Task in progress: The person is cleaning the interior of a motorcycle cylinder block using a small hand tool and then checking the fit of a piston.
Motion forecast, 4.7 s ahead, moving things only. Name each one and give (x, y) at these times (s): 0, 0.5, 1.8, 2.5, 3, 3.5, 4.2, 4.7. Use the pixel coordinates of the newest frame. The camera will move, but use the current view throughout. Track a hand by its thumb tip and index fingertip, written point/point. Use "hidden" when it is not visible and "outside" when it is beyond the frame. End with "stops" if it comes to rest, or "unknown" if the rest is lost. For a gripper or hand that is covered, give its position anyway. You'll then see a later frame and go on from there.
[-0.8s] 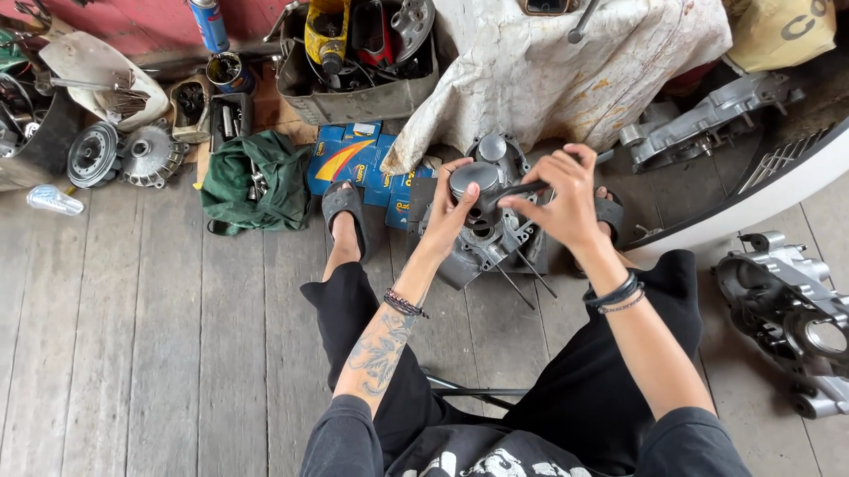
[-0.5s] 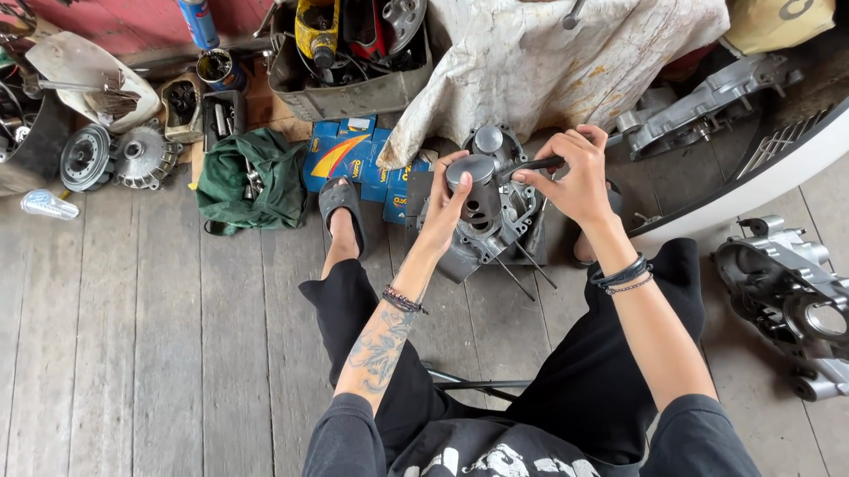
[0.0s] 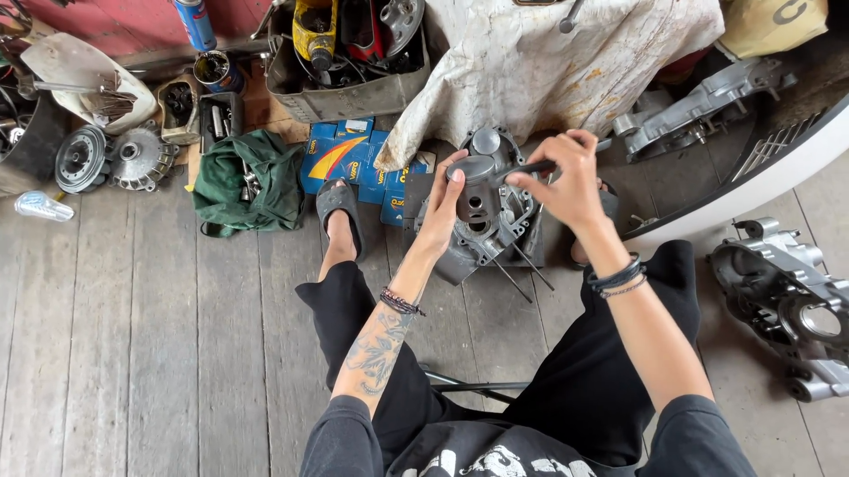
slim dark metal hand tool: (552, 163) (575, 152) (546, 165) (541, 168) (526, 178) (545, 166) (544, 175) (544, 181)
right hand: (503, 178)/(529, 167) (543, 149)/(554, 157) (487, 187)/(519, 169) (485, 193)/(514, 174) (474, 210)/(503, 188) (491, 190)/(525, 175) (487, 201)/(521, 182) (492, 215)/(520, 191)

